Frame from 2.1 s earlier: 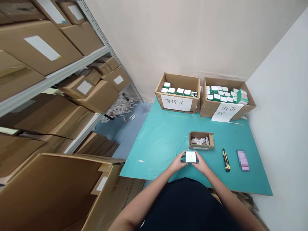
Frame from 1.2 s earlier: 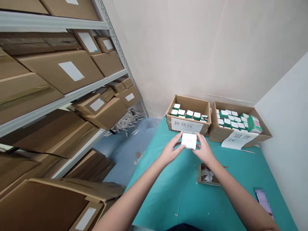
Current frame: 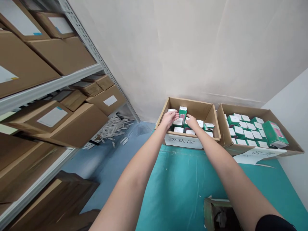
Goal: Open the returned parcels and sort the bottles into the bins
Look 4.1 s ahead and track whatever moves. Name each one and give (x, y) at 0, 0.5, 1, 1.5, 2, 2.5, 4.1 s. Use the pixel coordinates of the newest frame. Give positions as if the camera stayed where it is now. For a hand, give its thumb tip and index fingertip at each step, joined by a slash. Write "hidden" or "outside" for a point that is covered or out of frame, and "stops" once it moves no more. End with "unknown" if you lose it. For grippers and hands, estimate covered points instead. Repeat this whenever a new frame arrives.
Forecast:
opened carton with packing scraps: (221, 215) (221, 215) (221, 215) (227, 208) (222, 226) outside hidden
left hand: (177, 110)/(178, 110) (192, 138)/(192, 138) outside (224, 225)/(217, 220) outside outside unknown
right hand: (186, 120)/(185, 115) (224, 160)/(221, 153) outside/(269, 227) (257, 225)/(249, 212) outside outside unknown

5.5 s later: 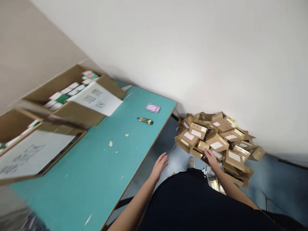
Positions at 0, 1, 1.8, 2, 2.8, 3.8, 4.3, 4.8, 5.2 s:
left hand: (166, 155)/(167, 153) outside outside outside outside outside outside/(129, 230) outside outside
right hand: (204, 151)/(203, 149) (97, 215)/(104, 207) outside outside outside outside/(117, 228) outside/(124, 225) outside outside

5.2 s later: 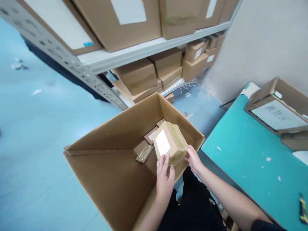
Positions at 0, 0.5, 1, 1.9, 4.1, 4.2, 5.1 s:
small squarish taped parcel: (170, 144) (239, 139) (242, 136) stops
medium taped parcel with white label: (144, 153) (144, 153) (144, 153) (144, 153) (144, 151) (144, 151) (155, 156)
left hand: (169, 166)/(168, 154) (235, 152)/(240, 146) (237, 149)/(241, 145) (174, 179)/(173, 165) (143, 158)/(141, 159) (144, 157)/(141, 159) unknown
right hand: (185, 147)/(184, 148) (246, 156)/(243, 153) (243, 150)/(240, 148) (209, 151)/(205, 146) (149, 147)/(150, 144) (149, 147)/(150, 145) (161, 151)/(164, 151)

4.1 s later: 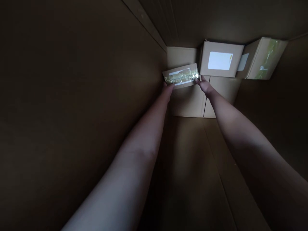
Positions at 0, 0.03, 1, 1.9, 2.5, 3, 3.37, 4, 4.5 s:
medium taped parcel with white label: (181, 76) (181, 76) (191, 103) hidden outside outside outside outside outside
right hand: (194, 80)/(196, 75) (193, 80)/(195, 75) (204, 107)/(205, 109) unknown

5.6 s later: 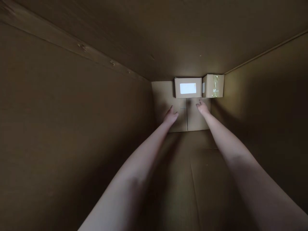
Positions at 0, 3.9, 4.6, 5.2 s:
long taped parcel with white label: (188, 87) (185, 209) hidden outside
left hand: (178, 113)/(173, 105) outside/(122, 217) unknown
right hand: (195, 104)/(197, 99) (249, 225)/(246, 178) unknown

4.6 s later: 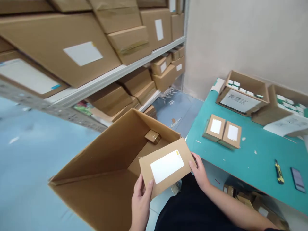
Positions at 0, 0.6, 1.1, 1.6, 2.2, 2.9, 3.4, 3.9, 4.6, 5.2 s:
long taped parcel with white label: (167, 167) (258, 165) (260, 148) (248, 144) (252, 143) (257, 152) (263, 148) (261, 152) (263, 149) (263, 147)
right hand: (190, 161)/(190, 153) (279, 168)/(275, 167) (270, 137)/(266, 139) (258, 134)/(254, 133) (257, 134)/(253, 131) (266, 155)/(264, 155) (278, 158)/(270, 154) (276, 160)/(269, 156) (279, 157)/(272, 155) (281, 157)/(272, 154)

